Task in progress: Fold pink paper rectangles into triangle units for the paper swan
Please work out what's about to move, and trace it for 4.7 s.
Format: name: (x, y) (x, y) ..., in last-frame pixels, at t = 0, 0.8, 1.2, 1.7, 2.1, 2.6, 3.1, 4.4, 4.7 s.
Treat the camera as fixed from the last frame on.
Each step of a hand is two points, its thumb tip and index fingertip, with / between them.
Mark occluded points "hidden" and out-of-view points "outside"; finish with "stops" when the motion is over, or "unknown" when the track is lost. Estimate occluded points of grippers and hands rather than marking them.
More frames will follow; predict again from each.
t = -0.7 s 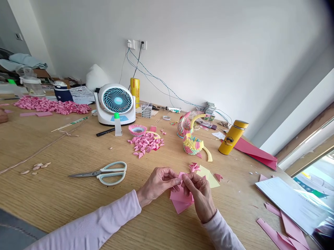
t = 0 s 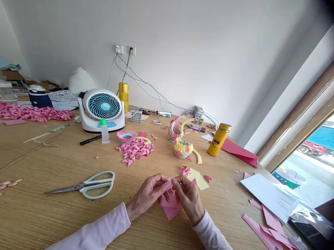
left hand: (172, 182)/(170, 189) (169, 176)/(168, 177) (169, 178)/(169, 178) (172, 182)/(172, 184) (172, 181)/(172, 183) (173, 182)/(173, 188) (172, 187)/(174, 190) (173, 185)/(172, 188) (172, 185)/(171, 191)
right hand: (174, 181)/(174, 188) (175, 181)/(177, 189) (176, 185)/(175, 183) (174, 184)/(171, 185) (171, 186)/(171, 177) (173, 184)/(171, 182) (174, 183)/(174, 188) (173, 185)/(170, 185) (173, 184)/(171, 187)

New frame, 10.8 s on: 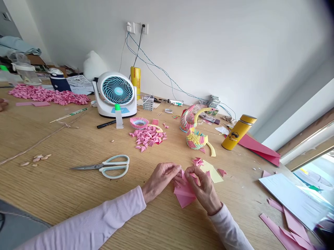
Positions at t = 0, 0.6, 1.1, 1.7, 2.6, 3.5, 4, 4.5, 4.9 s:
small folded pink paper piece: (182, 173) (182, 175) (178, 167) (185, 170) (185, 173) (184, 174) (179, 172) (181, 171) (182, 166)
left hand: (184, 167)/(185, 175) (183, 170)/(183, 176) (181, 165)/(178, 167) (185, 170)/(183, 170) (186, 171)/(185, 175) (185, 172)/(183, 177) (187, 174)/(181, 171) (187, 174)/(184, 174) (184, 169)/(183, 173)
right hand: (187, 173)/(186, 177) (186, 173)/(185, 178) (188, 172)/(187, 166) (186, 173)/(185, 168) (187, 174)/(185, 175) (188, 178)/(186, 176) (188, 176)/(188, 179) (186, 175)/(187, 181) (184, 171)/(185, 179)

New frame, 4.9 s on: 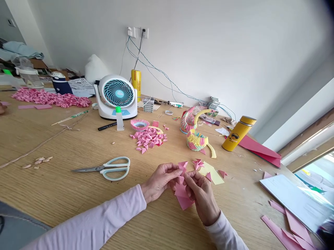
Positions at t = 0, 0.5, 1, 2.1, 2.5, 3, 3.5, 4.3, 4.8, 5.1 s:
small folded pink paper piece: (183, 167) (184, 170) (185, 172) (186, 176) (184, 171) (184, 174) (182, 176) (180, 172) stops
left hand: (185, 171)/(184, 174) (186, 173)/(185, 176) (188, 177)/(185, 176) (188, 178)/(187, 174) (185, 170)/(183, 171) (184, 173)/(184, 174) (183, 176)/(184, 177) (188, 176)/(187, 173) stops
right hand: (185, 173)/(185, 180) (187, 179)/(184, 178) (187, 179)/(185, 181) (189, 179)/(187, 169) (187, 171)/(187, 173) (184, 173)/(184, 176) (185, 174)/(185, 176) (189, 174)/(189, 173) (188, 175)/(191, 170) (187, 173)/(186, 174)

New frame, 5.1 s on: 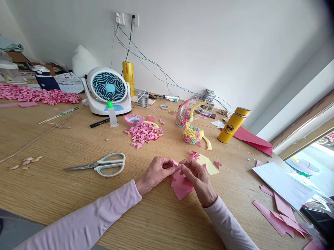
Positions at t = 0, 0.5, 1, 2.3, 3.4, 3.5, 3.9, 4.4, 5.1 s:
left hand: (182, 168)/(181, 170) (184, 170)/(181, 173) (181, 165)/(180, 166) (177, 167)/(178, 169) (182, 166)/(181, 169) (182, 166)/(181, 168) (181, 162)/(177, 164) (180, 161)/(177, 161) (182, 168)/(181, 167)
right hand: (181, 166)/(181, 166) (181, 165)/(180, 168) (180, 166)/(179, 168) (180, 165)/(180, 171) (182, 165)/(181, 169) (182, 165)/(181, 168) (182, 164)/(183, 160) (185, 162)/(189, 157) (181, 165)/(182, 164)

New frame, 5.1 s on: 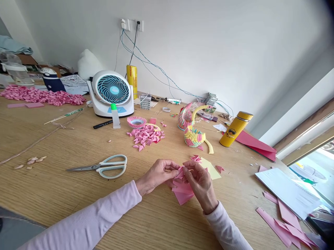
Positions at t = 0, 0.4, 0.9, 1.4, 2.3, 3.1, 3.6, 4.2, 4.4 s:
left hand: (184, 172)/(183, 171) (185, 171)/(184, 170) (183, 169)/(182, 170) (182, 166)/(181, 169) (182, 163)/(182, 172) (187, 173)/(187, 178) (187, 175)/(187, 177) (184, 169)/(182, 173) (186, 172)/(185, 172)
right hand: (183, 168)/(184, 167) (184, 167)/(183, 169) (183, 168)/(181, 169) (183, 168)/(181, 168) (185, 167)/(182, 166) (185, 169)/(184, 173) (185, 170)/(183, 173) (185, 170)/(185, 177) (186, 169)/(186, 176)

